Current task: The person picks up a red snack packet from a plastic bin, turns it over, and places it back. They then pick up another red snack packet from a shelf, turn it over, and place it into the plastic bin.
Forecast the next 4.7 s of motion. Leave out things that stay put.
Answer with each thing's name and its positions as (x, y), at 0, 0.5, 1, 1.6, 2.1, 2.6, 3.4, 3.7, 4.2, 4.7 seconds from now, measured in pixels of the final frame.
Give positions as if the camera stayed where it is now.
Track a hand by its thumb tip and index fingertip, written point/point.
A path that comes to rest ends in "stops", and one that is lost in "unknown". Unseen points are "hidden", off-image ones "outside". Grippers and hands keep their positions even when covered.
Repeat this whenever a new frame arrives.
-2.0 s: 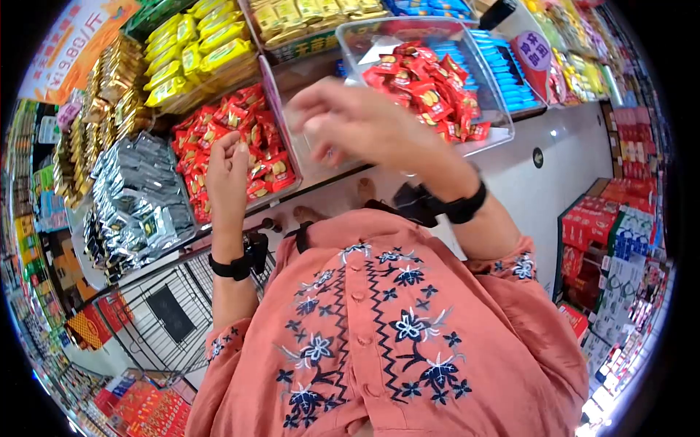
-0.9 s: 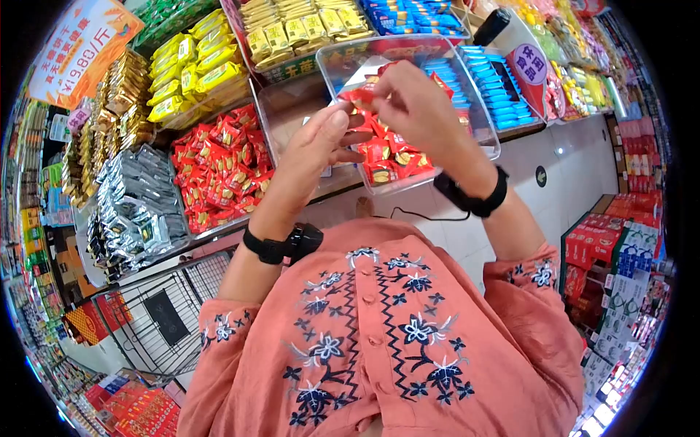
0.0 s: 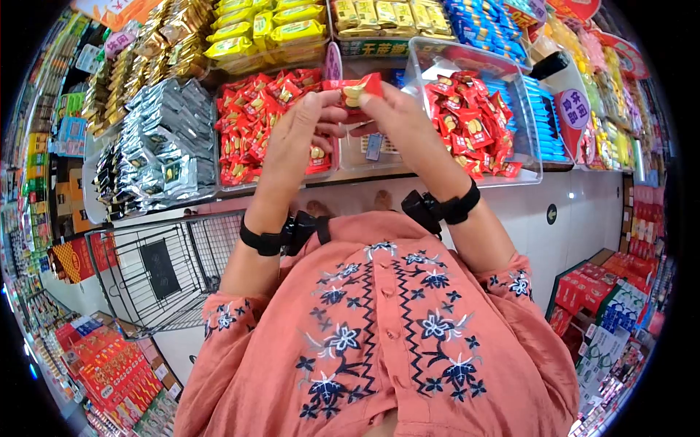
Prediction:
red snack packet: (353, 93) (304, 114) (257, 139) (266, 167) (267, 166) hidden hidden hidden hidden hidden
red snack packet: hidden hidden hidden hidden hidden hidden (464, 135) (479, 123) (455, 111) (406, 99)
left hand: (314, 96)/(337, 98) (275, 113)/(282, 115) (241, 138)/(243, 134) (252, 168)/(249, 166) (252, 164)/(247, 160) (311, 112)/(316, 112) (400, 115)/(403, 120) (435, 112)/(435, 115) (439, 98)/(437, 104) (374, 98)/(381, 103)
right hand: (358, 97)/(346, 90) (316, 106)/(303, 114) (269, 133)/(277, 132) (283, 162)/(284, 163) (284, 158)/(286, 156) (408, 84)/(406, 89) (466, 142)/(466, 138) (481, 107)/(482, 114) (482, 92)/(472, 105) (436, 101)/(434, 111)

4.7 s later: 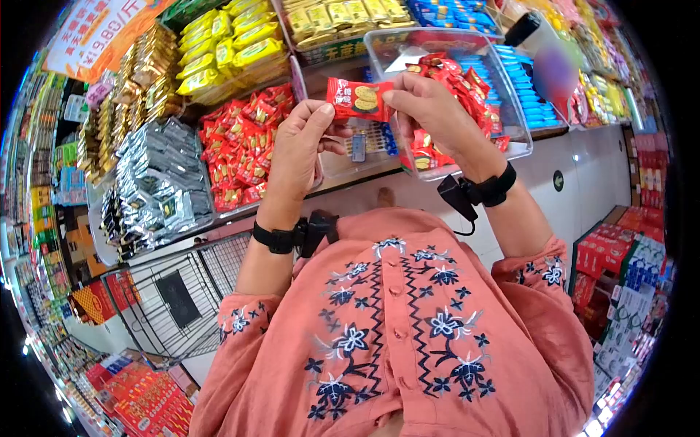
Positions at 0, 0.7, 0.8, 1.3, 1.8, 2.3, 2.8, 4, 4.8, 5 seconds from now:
red snack packet: (359, 99) (282, 161) (282, 170) (282, 181) hidden hidden hidden hidden hidden hidden
red snack packet: hidden hidden hidden hidden hidden hidden (461, 108) (280, 129) (273, 169) (276, 167)
left hand: (326, 106)/(336, 109) (263, 159)/(264, 158) (266, 168)/(264, 169) (273, 185)/(269, 183) (268, 149)/(271, 148) (346, 109)/(353, 112) (370, 111)/(376, 115) (260, 134)/(264, 139) (261, 171)/(255, 166) (266, 170)/(263, 160)
right hand: (388, 94)/(390, 104) (295, 153)/(297, 150) (294, 161)/(295, 157) (300, 176)/(302, 176) (289, 174)/(293, 165) (462, 108)/(461, 106) (470, 96)/(474, 101) (297, 121)/(302, 124) (288, 163)/(292, 157) (290, 163)/(292, 160)

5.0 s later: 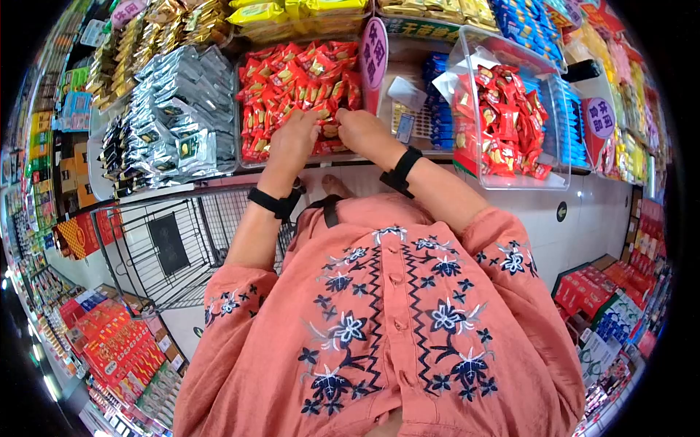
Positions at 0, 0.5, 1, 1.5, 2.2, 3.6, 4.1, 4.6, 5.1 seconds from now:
red snack packet: hidden hidden hidden (523, 139) (442, 101) hidden hidden hidden hidden
red snack packet: hidden hidden hidden hidden hidden hidden (492, 135) (503, 140) (539, 127)
left hand: (316, 128)/(315, 117) (333, 106)/(332, 97) (422, 91)/(421, 81) (452, 103)/(451, 94) (416, 89)/(416, 89) (342, 136)/(340, 131) (411, 90)/(406, 84) (466, 112)/(458, 98) (533, 134)/(525, 119)
right hand: (345, 128)/(346, 124) (366, 129)/(356, 122) (507, 134)/(508, 135) (531, 125)/(532, 129) (473, 99)/(466, 104) (365, 149)/(362, 143) (498, 135)/(494, 131) (519, 129)/(509, 133) (561, 121)/(551, 121)

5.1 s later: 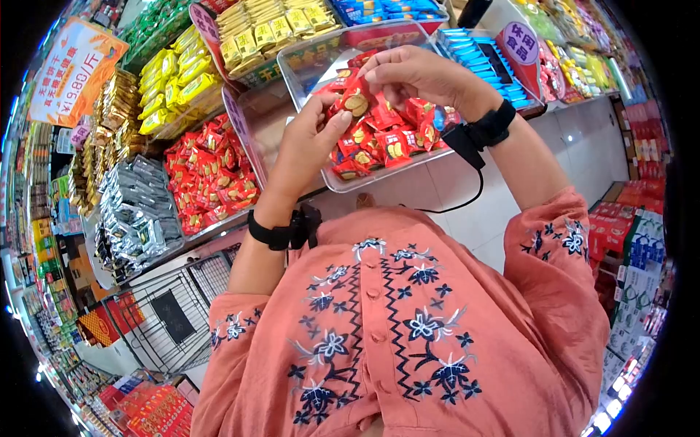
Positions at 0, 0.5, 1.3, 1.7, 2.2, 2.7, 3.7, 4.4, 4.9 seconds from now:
red snack packet: (353, 101) (337, 110) (221, 161) (218, 181) (225, 178) hidden hidden hidden hidden
red snack packet: hidden hidden hidden hidden hidden hidden (324, 98) (303, 85) (221, 135)
left hand: (348, 113)/(344, 102) (311, 115)/(326, 109) (202, 159)/(211, 154) (206, 180)/(208, 175) (217, 182)/(213, 178) (226, 175)/(224, 168) (231, 133)/(234, 129) (265, 107)/(280, 104) (200, 142)/(209, 132)
right hand: (371, 77)/(365, 84) (351, 86)/(357, 92) (224, 146)/(231, 145) (226, 170)/(228, 165) (237, 166)/(240, 165) (217, 181)/(219, 174) (330, 117)/(321, 106) (310, 83)/(319, 93) (223, 136)/(233, 137)

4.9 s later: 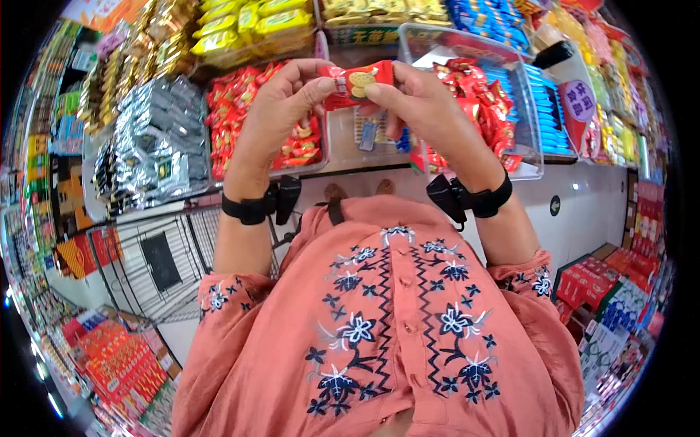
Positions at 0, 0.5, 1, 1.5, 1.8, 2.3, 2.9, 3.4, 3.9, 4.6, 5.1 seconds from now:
red snack packet: (357, 84) (275, 142) (270, 157) (271, 162) (276, 161) hidden hidden hidden hidden hidden hidden
red snack packet: hidden hidden hidden hidden hidden hidden hidden hidden (431, 82) (315, 146) (243, 167)
left hand: (330, 81)/(331, 73) (265, 144)/(263, 141) (261, 158)/(254, 152) (259, 163)/(256, 154) (267, 161)/(265, 154) (291, 91)/(301, 91) (366, 86)/(369, 87) (383, 90)/(384, 92) (415, 84)/(429, 87) (305, 153)/(309, 148) (233, 168)/(231, 160)
right hand: (369, 87)/(367, 92) (288, 141)/(293, 137) (286, 150)/(289, 145) (281, 156)/(286, 151) (286, 159)/(289, 153) (400, 86)/(393, 86) (458, 97)/(459, 92) (461, 89)/(461, 82) (444, 115)/(451, 105) (313, 137)/(316, 129) (249, 160)/(252, 155)

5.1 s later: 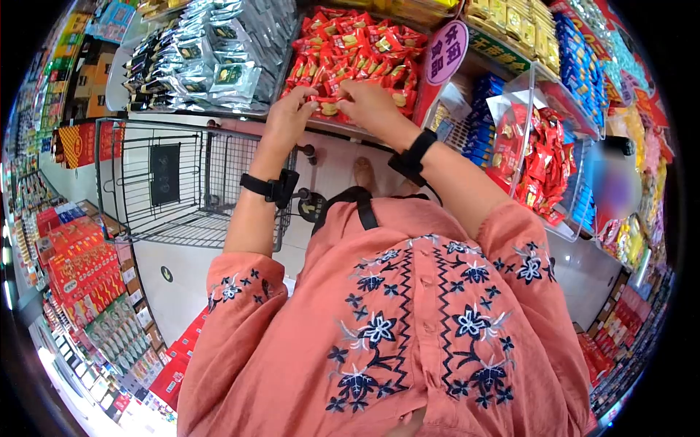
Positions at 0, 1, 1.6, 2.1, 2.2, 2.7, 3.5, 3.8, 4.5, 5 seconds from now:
red snack packet: hidden hidden hidden hidden hidden hidden (575, 123) (556, 112) (459, 26) (416, 33)
left hand: (314, 104)/(314, 94) (306, 111)/(312, 98) (367, 60)/(371, 58) (515, 95)/(512, 95) (528, 101)/(524, 100) (539, 123)/(533, 115) (567, 114)/(564, 122) (551, 112)/(550, 104) (468, 22)/(454, 18) (414, 32)/(412, 22)
right hand: (341, 103)/(344, 99) (332, 106)/(333, 104) (375, 80)/(383, 72) (605, 152)/(599, 145) (599, 145)/(595, 141) (535, 133)/(540, 116) (586, 148)/(590, 141) (564, 152)/(566, 141) (515, 111)/(510, 89) (514, 106)/(508, 91)

